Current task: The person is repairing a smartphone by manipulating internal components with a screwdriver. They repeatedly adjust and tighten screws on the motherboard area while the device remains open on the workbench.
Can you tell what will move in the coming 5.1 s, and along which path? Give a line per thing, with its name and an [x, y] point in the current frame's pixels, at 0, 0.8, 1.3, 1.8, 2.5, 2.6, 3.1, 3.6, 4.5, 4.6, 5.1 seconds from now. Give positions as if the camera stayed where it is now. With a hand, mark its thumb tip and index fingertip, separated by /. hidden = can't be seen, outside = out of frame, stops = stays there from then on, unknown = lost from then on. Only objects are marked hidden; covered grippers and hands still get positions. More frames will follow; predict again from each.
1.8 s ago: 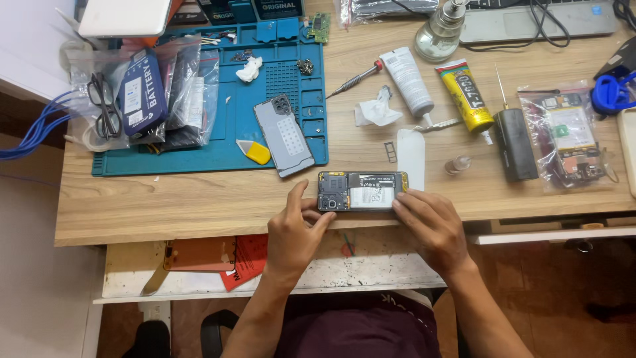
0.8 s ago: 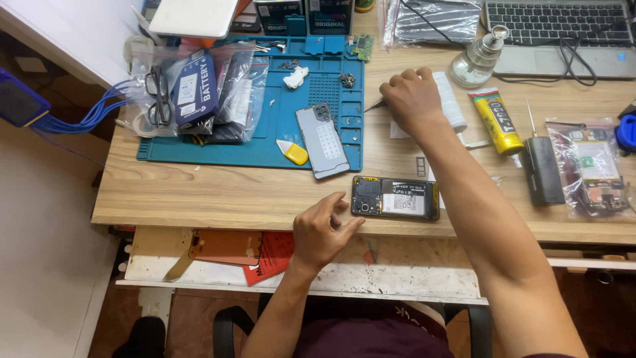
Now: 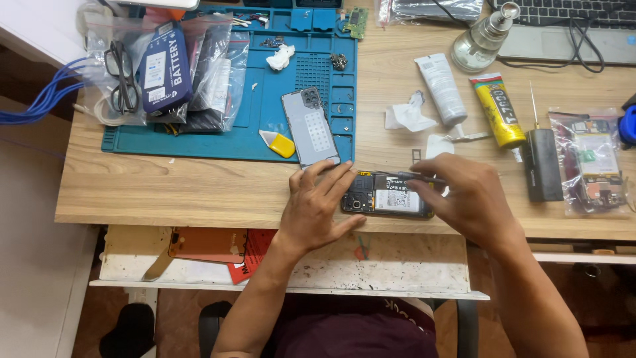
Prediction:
precision screwdriver with red cap: [407, 176] [390, 174] [376, 173] [382, 171] [383, 171] [384, 171] [385, 169] [386, 168] [392, 169] [395, 170] [407, 162]
left hand: [363, 217]/[356, 171] [360, 213]/[352, 168] [365, 216]/[350, 163] [365, 216]/[350, 161] [365, 216]/[350, 163] [364, 217]/[351, 162] [362, 215]/[349, 162] [363, 214]/[342, 160] [364, 195]/[353, 179] [368, 195]/[356, 178] [311, 156]/[306, 156]
right hand: [414, 179]/[413, 170] [395, 175]/[401, 173] [382, 170]/[373, 166] [387, 177]/[370, 153] [393, 177]/[376, 151] [385, 161]/[382, 144] [385, 168]/[383, 149] [394, 176]/[380, 148] [396, 174]/[389, 159] [400, 175]/[395, 163] [410, 167]/[417, 162]

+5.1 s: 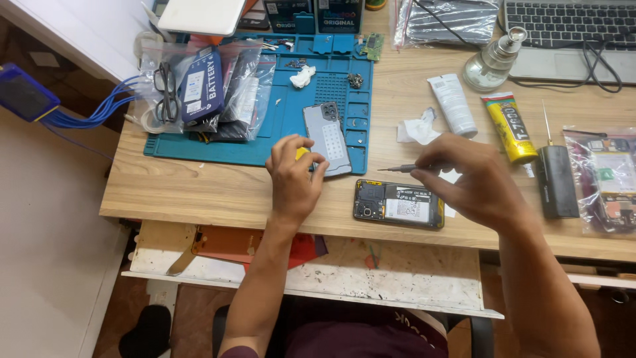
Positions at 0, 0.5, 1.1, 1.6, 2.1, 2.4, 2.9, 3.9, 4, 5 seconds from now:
precision screwdriver with red cap: [411, 168] [427, 173] [447, 128] [437, 117] [359, 144] [353, 128] [441, 128] [400, 181] [391, 180] hidden
grey phone back cover: [327, 140] [327, 140] [335, 138] [334, 141] [337, 143] [333, 144] [410, 130] [391, 127] stops
left hand: [325, 164]/[321, 163] [327, 157]/[328, 154] [338, 152]/[336, 149] [332, 136]/[334, 136] [326, 133]/[327, 132] [325, 124]/[325, 125] [400, 130]/[394, 131] [352, 194]/[350, 195] [354, 200]/[352, 197] [357, 210]/[354, 199]
right hand: [414, 173]/[421, 168] [430, 179]/[439, 175] [444, 141]/[450, 109] [444, 122]/[437, 121] [348, 164]/[362, 146] [345, 151]/[355, 126] [423, 140]/[431, 126] [407, 182]/[402, 177] [399, 181]/[394, 176] [362, 169]/[353, 163]

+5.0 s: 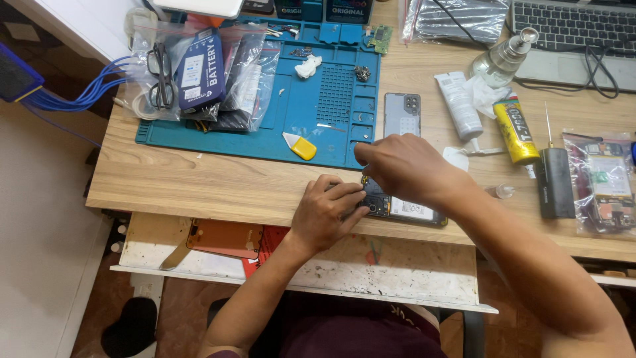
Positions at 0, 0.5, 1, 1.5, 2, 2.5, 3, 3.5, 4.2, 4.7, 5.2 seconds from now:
precision screwdriver with red cap: hidden hidden [371, 173] [377, 169] [381, 169] [383, 170] [384, 171] stops
left hand: [367, 208]/[363, 196] [368, 209]/[364, 197] [368, 208]/[365, 198] [369, 208]/[364, 198] [369, 209]/[364, 195] [368, 207]/[365, 193] [367, 205]/[366, 193] [359, 194]/[357, 178] [368, 186]/[370, 178] stops
right hand: [374, 166]/[365, 160] [377, 169]/[362, 155] [381, 165]/[355, 143] [378, 172]/[362, 143] [377, 176]/[374, 147] [387, 166]/[381, 155] [385, 171]/[373, 154] [391, 174]/[382, 159] [397, 179]/[398, 177] stops

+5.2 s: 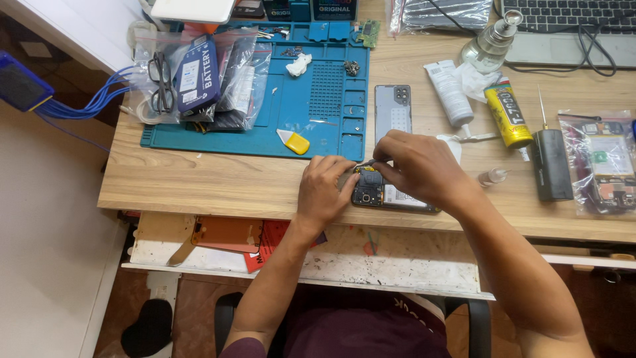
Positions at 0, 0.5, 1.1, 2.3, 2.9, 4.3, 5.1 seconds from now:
precision screwdriver with red cap: [368, 162] [367, 163] [366, 165] [362, 157] [365, 160] [419, 181] [410, 192]
right hand: [381, 164]/[380, 161] [380, 163]/[380, 162] [378, 165]/[380, 163] [363, 163]/[349, 135] [368, 158]/[357, 144] [416, 181]/[414, 175] [414, 193]/[414, 189]

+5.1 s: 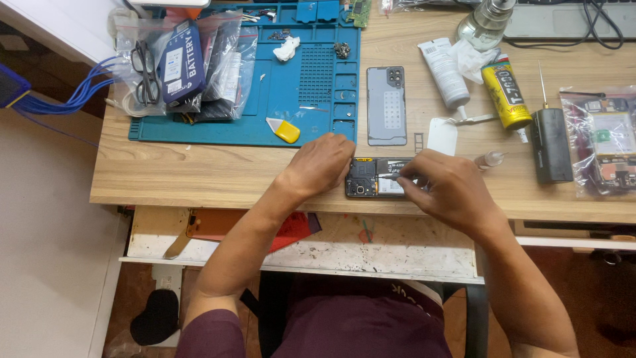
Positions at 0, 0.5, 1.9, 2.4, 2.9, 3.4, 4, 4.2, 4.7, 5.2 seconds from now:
precision screwdriver with red cap: [399, 178] hidden hidden hidden hidden hidden hidden hidden [362, 161] [371, 164]
left hand: [346, 161]/[346, 158] [344, 160]/[344, 157] [343, 159]/[362, 153] [342, 156]/[361, 157] [344, 154]/[360, 154] [371, 105]/[393, 94] [374, 107]/[390, 91] [365, 119]/[376, 114] [356, 204]/[359, 153] [359, 201]/[356, 148]
right hand: [404, 179]/[404, 175] [388, 171]/[385, 169] [387, 169]/[387, 171] [383, 168]/[381, 168] [384, 167]/[382, 169] [384, 176]/[384, 176] [382, 175]/[382, 175] [381, 169]/[381, 161] [374, 162]/[372, 147] [380, 161]/[373, 149]

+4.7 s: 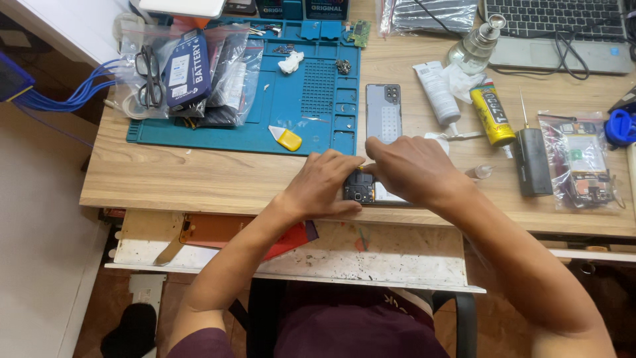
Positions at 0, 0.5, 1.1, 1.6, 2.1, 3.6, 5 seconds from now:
precision screwdriver with red cap: [368, 167] [376, 171] [386, 175] [386, 174] [386, 173] [400, 195] hidden
left hand: [357, 209]/[362, 161] [361, 207]/[359, 156] [364, 207]/[359, 155] [362, 209]/[361, 154] [365, 206]/[364, 176] [360, 187]/[354, 185] [360, 189]/[354, 187]
right hand: [379, 168]/[377, 154] [385, 168]/[378, 156] [389, 177]/[378, 152] [387, 176]/[384, 158] [387, 179]/[383, 164] [404, 198]/[407, 195] [386, 194]/[370, 178]

